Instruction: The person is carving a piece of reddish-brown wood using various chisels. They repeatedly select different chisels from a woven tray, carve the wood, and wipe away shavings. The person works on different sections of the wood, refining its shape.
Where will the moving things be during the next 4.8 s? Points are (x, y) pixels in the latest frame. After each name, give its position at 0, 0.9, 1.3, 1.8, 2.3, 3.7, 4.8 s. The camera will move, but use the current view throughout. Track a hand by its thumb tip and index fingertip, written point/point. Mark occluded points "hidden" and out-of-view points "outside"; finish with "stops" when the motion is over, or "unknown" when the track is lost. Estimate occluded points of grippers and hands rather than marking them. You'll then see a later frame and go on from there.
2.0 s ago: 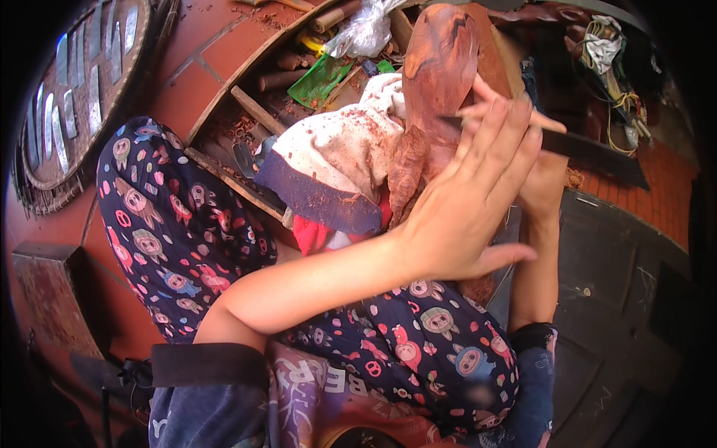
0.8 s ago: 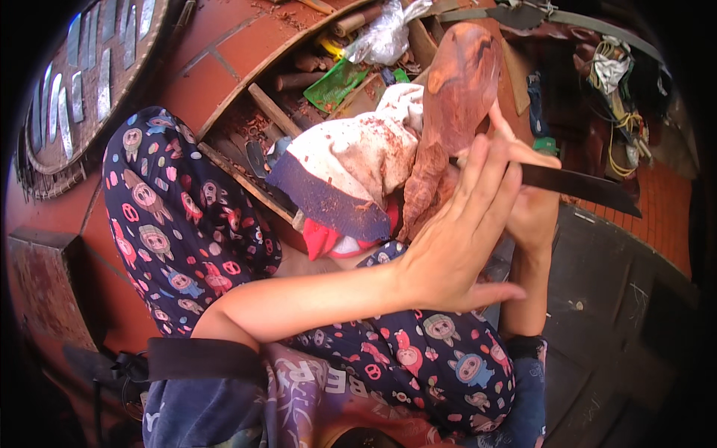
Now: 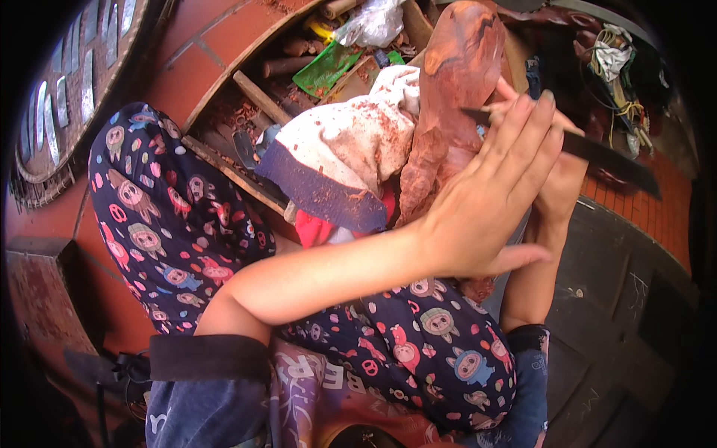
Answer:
dark flat steel scraper blade: (569, 142) (587, 189) (559, 154) (525, 145) (495, 139) (474, 127) (558, 161)
left hand: (532, 274)/(554, 142) (506, 207)/(512, 183) (537, 171)/(519, 132) (517, 143)/(516, 106) (488, 125)/(488, 86) (470, 103)/(483, 62) (512, 281)/(558, 236)
right hand: (509, 144)/(497, 119) (540, 184)/(537, 167) (647, 143)/(614, 118) (616, 85)/(596, 71) (606, 75)/(567, 72) (608, 57)/(562, 52) (498, 149)/(490, 133)

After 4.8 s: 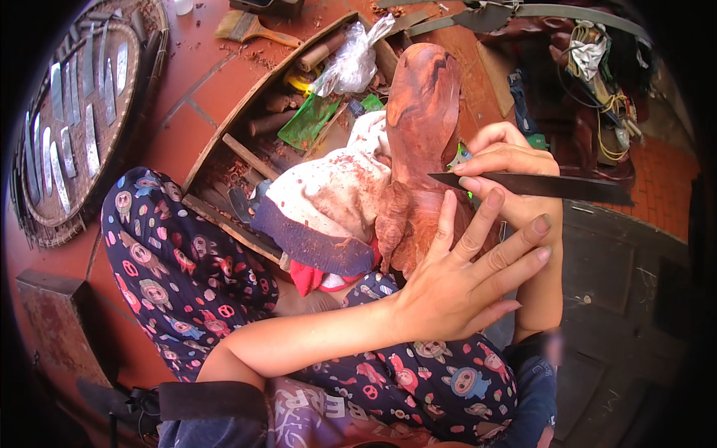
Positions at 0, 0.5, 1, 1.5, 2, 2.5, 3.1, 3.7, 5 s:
dark flat steel scraper blade: (532, 185) (530, 191) (535, 196) (529, 184) (538, 189) (542, 172) (540, 170) (569, 186) (300, 206)
left hand: (501, 306)/(541, 258) (506, 288)/(529, 198) (505, 300)/(520, 188) (508, 294)/(523, 181) (509, 299)/(517, 176) (513, 291)/(505, 152) (515, 282)/(511, 151) (539, 272)/(567, 147) (326, 311)/(306, 307)
right hand: (470, 183)/(460, 169) (463, 185)/(457, 181) (463, 188)/(456, 169) (473, 176)/(457, 169) (465, 184)/(457, 168) (458, 170)/(454, 150) (455, 169)/(457, 151) (510, 143)/(496, 114) (423, 178)/(481, 70)

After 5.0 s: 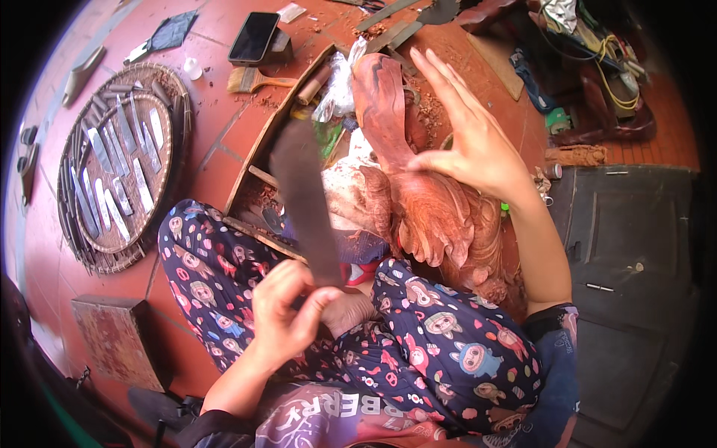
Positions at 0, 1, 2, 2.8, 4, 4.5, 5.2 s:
dark flat steel scraper blade: (307, 204) (459, 224) (456, 208) (491, 197) (505, 234) (531, 198) (497, 125)
left hand: (340, 289)/(324, 287) (461, 264)/(433, 172) (479, 270)/(415, 126) (481, 274)/(429, 131) (450, 264)/(452, 191) (530, 293)/(518, 276) (512, 250)/(516, 170)
right hand: (408, 162)/(418, 54) (451, 213)/(440, 184) (448, 199)/(435, 158) (460, 189)/(447, 163) (473, 241)/(463, 217) (477, 205)/(489, 159) (435, 152)/(426, 143)

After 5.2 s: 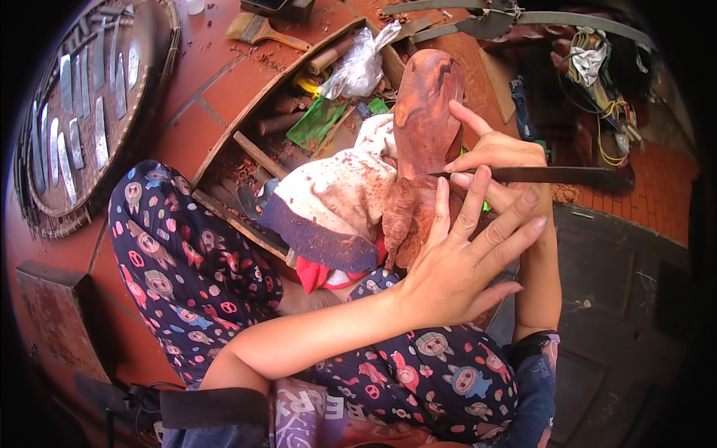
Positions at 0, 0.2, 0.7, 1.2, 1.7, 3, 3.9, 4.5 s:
dark flat steel scraper blade: (532, 175) (543, 148) (537, 165) (534, 177) (76, 158) (43, 120) hidden hidden
left hand: (505, 288)/(538, 223) (518, 252)/(546, 171) (513, 268)/(516, 156) (483, 218)/(474, 200) (78, 146)/(76, 151) (44, 117)/(45, 116) unknown
right hand: (462, 178)/(456, 166) (464, 152)/(461, 140) (463, 160)/(453, 145) (441, 256)/(427, 214) (434, 259)/(420, 233) (448, 244)/(437, 231) (451, 243)/(441, 232) (454, 236)/(442, 226)

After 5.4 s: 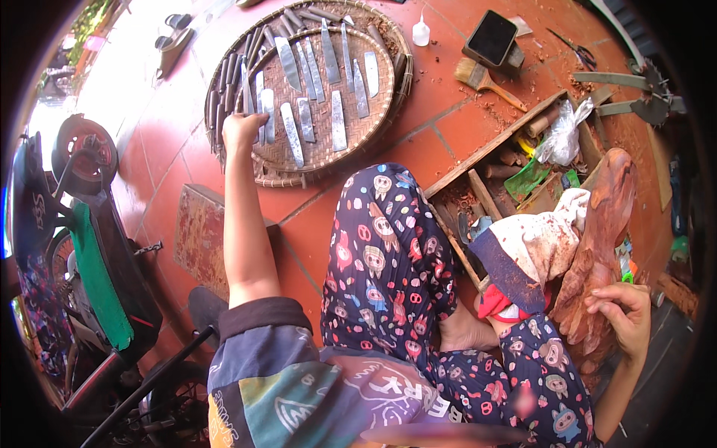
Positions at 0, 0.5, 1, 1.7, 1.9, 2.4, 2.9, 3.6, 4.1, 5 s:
dark flat steel scraper blade: (247, 92) (243, 122) (241, 133) (250, 85) (261, 81) (324, 52) stops
small woven tray of flat blades: (314, 99) (314, 99) (314, 99) (314, 99) (314, 99) (314, 99) (314, 99) (294, 102) (256, 100) (249, 103)
large woven tray of wooden-handled chisels: (308, 93) (308, 93) (308, 93) (308, 93) (308, 93) (308, 93) (308, 93) (289, 91) (257, 92) (241, 98)
left hand: (266, 119)/(258, 124) (268, 134)/(256, 142) (259, 147)/(244, 146) (247, 79)/(242, 81) (253, 81)/(246, 85) (229, 90)/(224, 97) (419, 89)/(427, 72) (395, 70)/(392, 52) (342, 63)/(355, 50) (220, 152)/(225, 154)
right hand: (599, 306)/(594, 294) (598, 306)/(595, 294) (598, 305)/(594, 294) (598, 302)/(594, 290) (600, 305)/(595, 294) (600, 308)/(595, 298) (593, 295)/(588, 279) (592, 304)/(589, 286) (591, 309)/(588, 292) (591, 302)/(587, 282)

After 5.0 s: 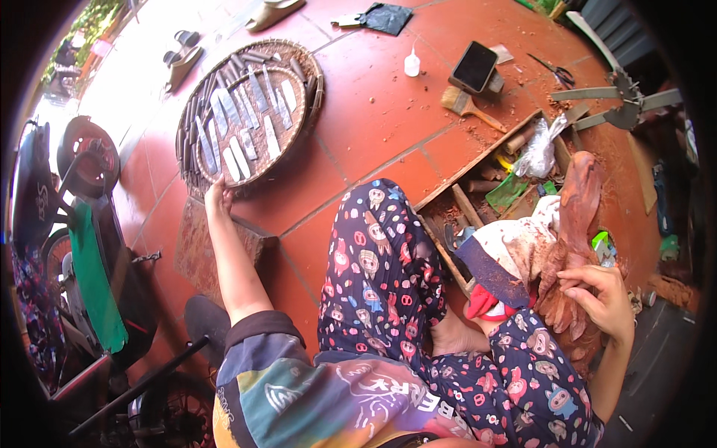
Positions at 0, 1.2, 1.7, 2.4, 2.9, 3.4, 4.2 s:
small woven tray of flat blades: (249, 125) (354, 116) (360, 111) (329, 115) stops
large woven tray of wooden-handled chisels: (249, 118) (249, 118) (249, 118) (249, 118) (249, 118) (241, 124) (223, 140)
small white plastic glue bottle: (412, 65) (412, 65) (420, 60) (433, 61) (439, 64) (413, 33) (461, 32)
worn low wooden stool: (213, 252) (213, 252) (213, 252) (213, 252) (241, 275) (253, 284) (253, 284)
left hand: (220, 170)/(224, 173) (308, 157)/(305, 152) (338, 163)/(335, 157) (217, 160)/(212, 163) (232, 229)/(198, 220) (242, 204)/(229, 201) (222, 220)/(210, 219)
right hand: (572, 293)/(566, 275) (532, 158)/(523, 154) (423, 72)/(421, 55) (438, 49)/(433, 42) (438, 49)/(444, 49) (416, 7)/(420, 10) (475, 3)/outside

